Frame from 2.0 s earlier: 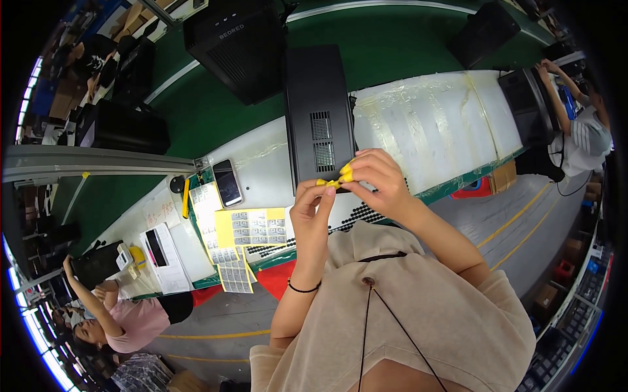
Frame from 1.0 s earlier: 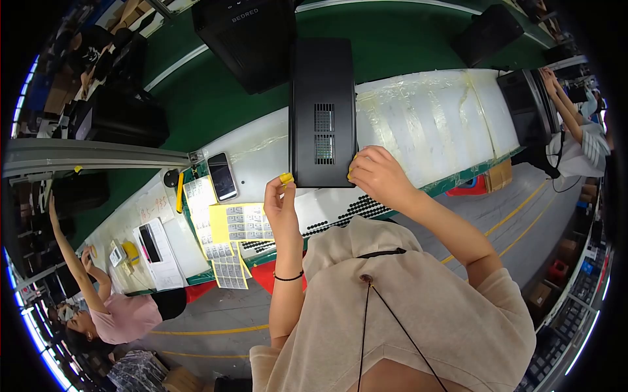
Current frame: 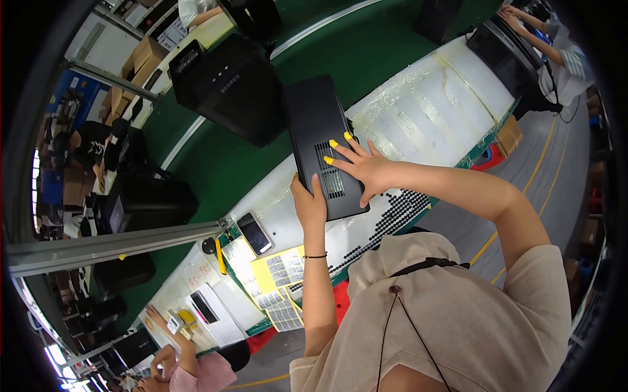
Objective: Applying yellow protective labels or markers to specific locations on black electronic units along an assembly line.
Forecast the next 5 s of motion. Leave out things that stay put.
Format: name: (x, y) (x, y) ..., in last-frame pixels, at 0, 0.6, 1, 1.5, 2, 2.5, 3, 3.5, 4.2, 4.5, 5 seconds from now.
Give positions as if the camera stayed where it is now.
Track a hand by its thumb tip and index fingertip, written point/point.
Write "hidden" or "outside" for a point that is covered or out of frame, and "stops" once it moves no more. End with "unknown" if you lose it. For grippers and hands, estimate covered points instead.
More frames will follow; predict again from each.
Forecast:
black electronic unit with power cord: (324, 147) (329, 143) (327, 167) (339, 223) (351, 239) (348, 208) (333, 246) (384, 245) (481, 127) (488, 114) (491, 81)
left hand: (314, 176)/(298, 174) (325, 179)/(300, 176) (336, 225)/(305, 216) (335, 280)/(301, 257) (332, 287)/(298, 262) (345, 258)/(286, 239) (323, 304)/(285, 267) (372, 314)/(337, 262) (480, 216)/(485, 171) (497, 187)/(495, 151) (501, 132)/(491, 101)
right hand: (369, 206)/(332, 160) (358, 199)/(333, 160) (361, 116)/(357, 116) (288, 194)/(283, 183) (338, 188)/(334, 167) (400, 162)/(390, 156) (367, 230)/(356, 243) (375, 197)/(357, 204) (466, 78)/(452, 80) (460, 57)/(450, 61) (481, 49)/(473, 52)

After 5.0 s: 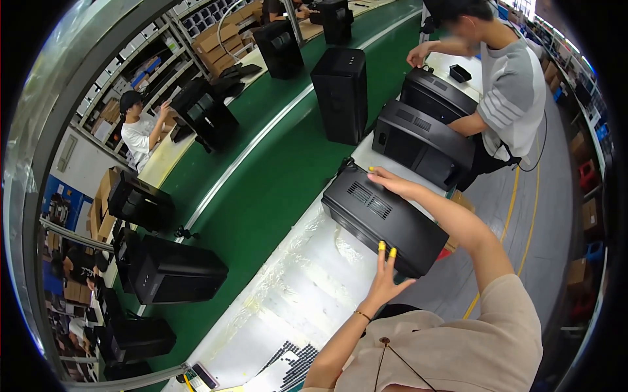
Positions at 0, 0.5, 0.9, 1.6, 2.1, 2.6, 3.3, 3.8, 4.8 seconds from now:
black electronic unit with power cord: (385, 220) (383, 212) (394, 198) (409, 172) (407, 181) stops
black electronic unit with power cord: (179, 271) (179, 271) (179, 271) (179, 271) (186, 259) (241, 263) (222, 293) (211, 343) (200, 357)
left hand: (407, 276)/(386, 248) (387, 243)/(369, 237) (408, 228)/(400, 221) (399, 206)/(387, 196) (150, 272)/(149, 282) (196, 304)/(192, 290) (248, 346)/(193, 333) (255, 365)/(243, 361) (294, 363)/(291, 361)
right hand: (368, 177)/(368, 175) (391, 190)/(394, 186) (392, 182)/(397, 176) (420, 175)/(421, 161) (350, 239)/(346, 227) (274, 209)/(274, 234) (239, 291)/(228, 286) (231, 308)/(234, 303) (294, 354)/(293, 351)

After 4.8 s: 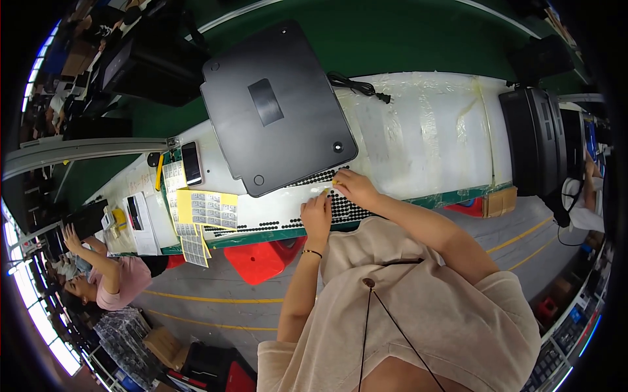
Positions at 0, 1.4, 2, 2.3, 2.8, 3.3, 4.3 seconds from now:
black electronic unit with power cord: (279, 110) (279, 110) (279, 110) (279, 110) (279, 110) (279, 110) (265, 111)
left hand: (327, 199)/(325, 194) (254, 184)/(245, 182) (239, 208)/(205, 198) (203, 149)/(163, 141) (208, 74)/(195, 54) (206, 94)/(198, 70) (206, 105)/(206, 71)
right hand: (337, 188)/(338, 184) (344, 172)/(344, 149) (346, 191)/(342, 185) (339, 199)/(339, 196) (339, 199)/(338, 195) (359, 133)/(362, 132) (301, 45)/(297, 35)

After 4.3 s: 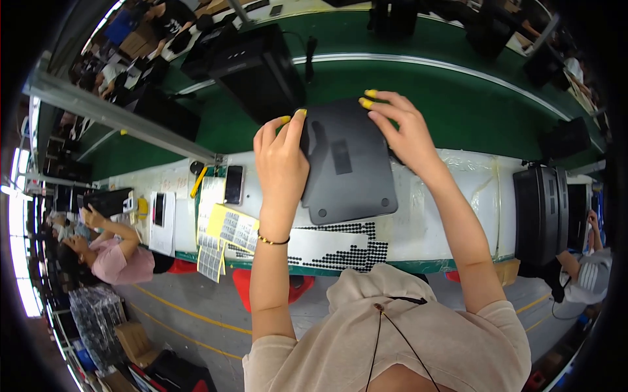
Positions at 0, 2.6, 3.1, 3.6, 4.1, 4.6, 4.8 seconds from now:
yellow sheet of silver labels: (234, 228) (294, 262) (398, 258) (428, 284) (425, 290) (418, 274) (416, 275)
left hand: (290, 139)/(300, 113) (263, 309)/(246, 299) (339, 289)/(308, 276) (398, 265)/(398, 246) (390, 262)/(393, 248) (384, 260)/(385, 251) (384, 260)/(387, 250)

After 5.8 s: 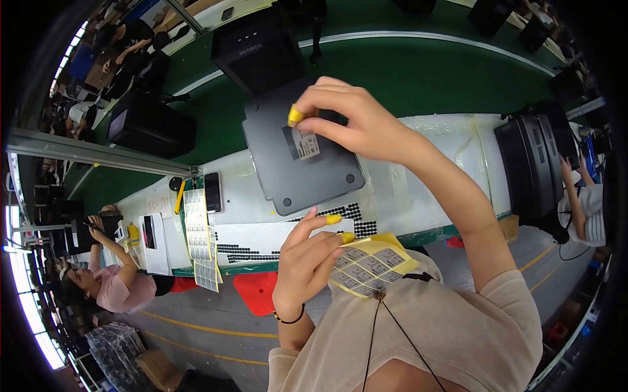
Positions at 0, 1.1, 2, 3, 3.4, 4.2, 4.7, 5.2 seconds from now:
black electronic unit with power cord: (302, 152) (302, 152) (302, 152) (294, 190) (309, 178) (293, 172) stops
yellow sheet of silver labels: (371, 266) (364, 252) (249, 229) (241, 221) stops
left hand: (340, 247)/(338, 242) (344, 234)/(343, 228) (235, 244)/(237, 235) (208, 214)/(209, 213) (205, 190)/(203, 188) (226, 185)/(233, 181) (250, 208)/(254, 208) (265, 221)/(270, 222)
right hand: (307, 135)/(301, 121) (294, 134)/(285, 116) (355, 188)/(356, 139) (271, 118)/(278, 109) (274, 107)/(292, 104) (243, 191)/(240, 182) (266, 209)/(266, 203) (276, 223)/(276, 218)

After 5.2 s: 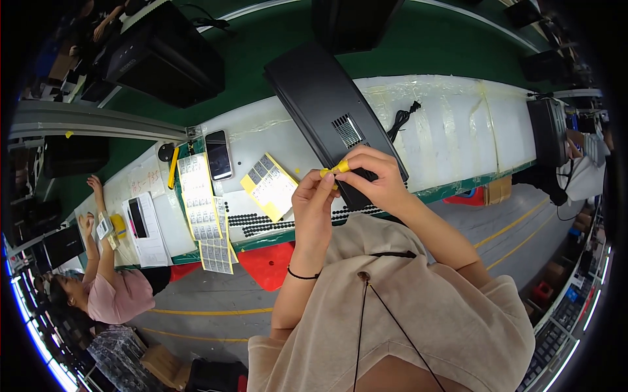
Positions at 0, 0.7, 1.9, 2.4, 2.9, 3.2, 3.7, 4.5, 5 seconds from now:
left hand: (327, 175)/(332, 175) (333, 168)/(339, 171) (218, 170)/(217, 166) (199, 148)/(195, 147) (197, 148)/(195, 148) (217, 144)/(220, 143) (315, 170)/(322, 170) (322, 178)/(325, 173) (318, 180)/(318, 174)
right hand: (341, 177)/(342, 170) (349, 169)/(354, 162) (365, 104)/(365, 89) (367, 106)/(371, 92) (368, 107)/(371, 96) (348, 118)/(349, 102) (331, 174)/(336, 164) (409, 176)/(414, 171) (403, 174)/(408, 169)

